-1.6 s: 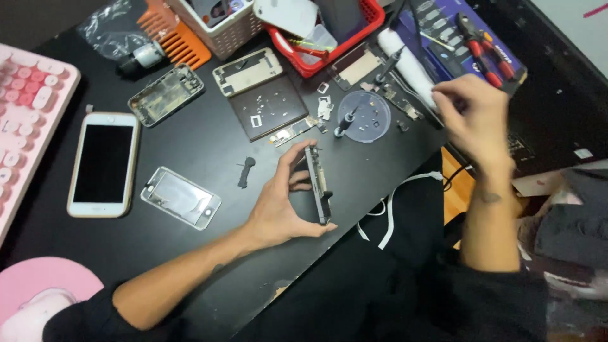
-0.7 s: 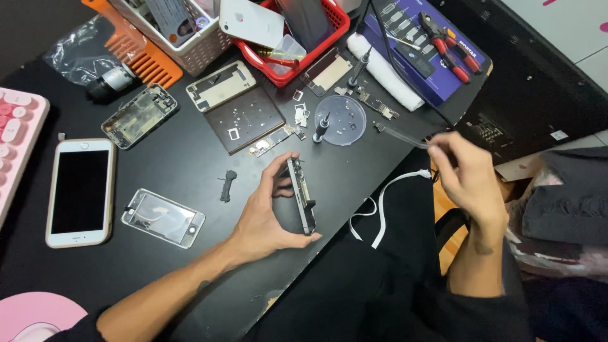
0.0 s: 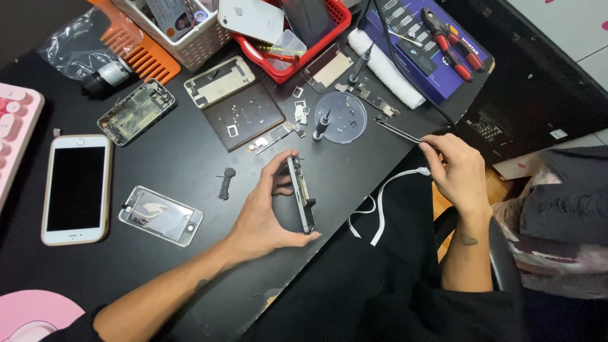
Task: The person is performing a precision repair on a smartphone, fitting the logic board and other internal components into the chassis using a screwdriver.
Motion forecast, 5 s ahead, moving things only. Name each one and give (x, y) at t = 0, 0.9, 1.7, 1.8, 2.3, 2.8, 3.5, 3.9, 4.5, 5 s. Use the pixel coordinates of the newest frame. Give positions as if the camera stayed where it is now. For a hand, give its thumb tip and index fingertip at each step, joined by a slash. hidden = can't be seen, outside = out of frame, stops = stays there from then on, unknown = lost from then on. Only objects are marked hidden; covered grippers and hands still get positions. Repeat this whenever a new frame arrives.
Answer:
metal tweezers: (403, 134) (400, 132) (347, 193) (345, 193) (342, 196) stops
left hand: (318, 238)/(294, 154) (316, 242)/(299, 157) (314, 249)/(307, 163) (310, 248)/(305, 163) stops
right hand: (423, 145)/(422, 142) (420, 142)/(419, 141) (374, 196)/(373, 191) (372, 197)/(371, 194) (367, 199)/(364, 197) stops

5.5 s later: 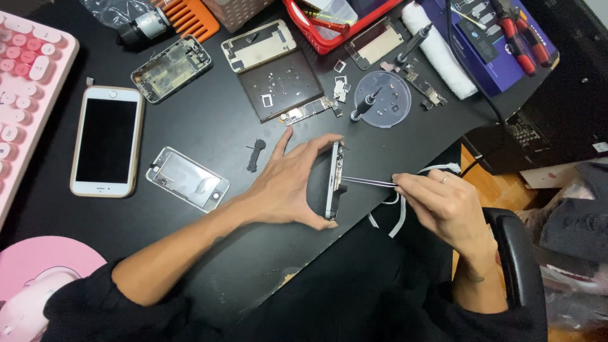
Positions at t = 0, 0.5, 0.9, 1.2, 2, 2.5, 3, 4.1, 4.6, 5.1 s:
metal tweezers: (373, 181) (372, 181) (372, 181) (371, 180) (370, 180) (447, 125) (440, 71) (460, 78) stops
silver precision screwdriver: (364, 105) (364, 105) (364, 105) (364, 105) (364, 105) (364, 105) (364, 105) (431, 82) (449, 94) (426, 97)
right hand: (402, 186)/(397, 185) (401, 187)/(397, 185) (401, 187)/(397, 185) (400, 187)/(395, 185) (400, 187)/(396, 184) (465, 147)/(459, 135) (457, 87)/(455, 87) (422, 93)/(415, 76) (448, 86)/(438, 89) (416, 94)/(413, 93)

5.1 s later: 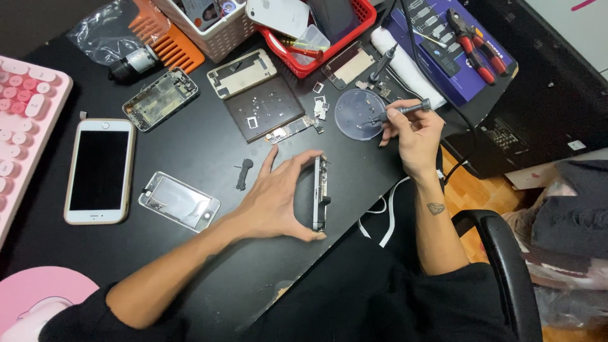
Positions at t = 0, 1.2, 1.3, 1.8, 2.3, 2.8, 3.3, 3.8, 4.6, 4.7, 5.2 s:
silver precision screwdriver: (399, 111) (383, 134) (383, 133) (381, 137) (382, 137) (382, 139) (382, 140) (363, 156) (357, 160) stops
left hand: (324, 241)/(321, 154) (326, 242)/(322, 153) (326, 239)/(321, 153) (326, 237)/(320, 147) (321, 233)/(318, 148) (318, 230)/(317, 146) (321, 228)/(317, 149) (320, 195)/(314, 167) (317, 182)/(308, 174) stops
right hand: (389, 109)/(386, 108) (382, 128)/(375, 128) (382, 130)/(374, 130) (380, 134)/(371, 134) (383, 132)/(373, 134) (382, 133)/(373, 135) (383, 134)/(373, 136) (359, 154)/(350, 154) (352, 159)/(344, 158) stops

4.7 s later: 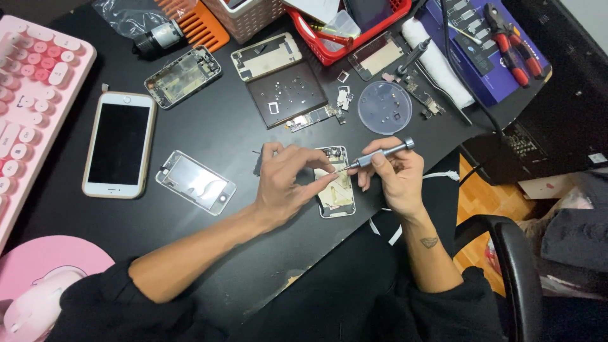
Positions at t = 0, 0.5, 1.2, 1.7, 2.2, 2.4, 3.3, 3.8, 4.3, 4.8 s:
silver precision screwdriver: (378, 155) (380, 156) (378, 156) (378, 158) (387, 169) (381, 170) (388, 152) (378, 152) stops
left hand: (335, 174)/(328, 165) (335, 173)/(328, 164) (336, 172)/(328, 163) (335, 172)/(330, 159) (348, 206)/(337, 153) (348, 210)/(337, 153) (344, 193)/(334, 168) (341, 181)/(339, 174) (338, 180)/(341, 176) (337, 179)/(340, 176)
right hand: (375, 153)/(365, 152) (376, 154)/(368, 153) (372, 159)/(366, 154) (368, 160)/(362, 154) (365, 164)/(366, 164) (358, 165)/(361, 165) (393, 140)/(378, 149) (382, 140)/(367, 149) stops

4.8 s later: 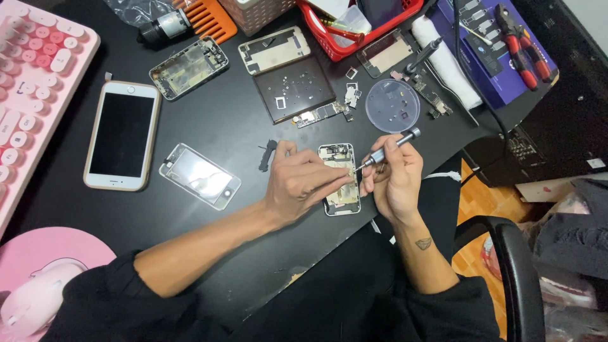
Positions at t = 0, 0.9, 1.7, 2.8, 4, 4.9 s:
silver precision screwdriver: (387, 150) (392, 150) (406, 145) (391, 155) (399, 142) (363, 159)
left hand: (346, 175)/(349, 172) (354, 187)/(346, 161) (346, 222)/(332, 156) (348, 220)/(340, 144) (348, 224)/(344, 135) (348, 226)/(344, 134)
right hand: (389, 139)/(374, 147) (400, 138)/(382, 145) (424, 131)/(399, 136) (407, 141)/(382, 148) (393, 146)/(427, 112) (350, 164)/(374, 149)

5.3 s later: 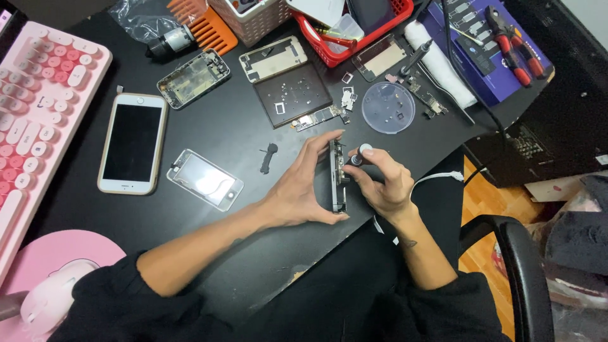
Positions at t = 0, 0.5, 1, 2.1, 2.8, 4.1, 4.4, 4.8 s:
silver precision screwdriver: (357, 158) (353, 159) (340, 159) (337, 159) (340, 156) (341, 157) stops
right hand: (345, 162)/(365, 148) (348, 164)/(356, 149) (340, 165)/(337, 151) (340, 169)/(337, 161) (341, 170)/(335, 153) (344, 167)/(342, 153) (342, 166)/(345, 150) (345, 166)/(345, 155)

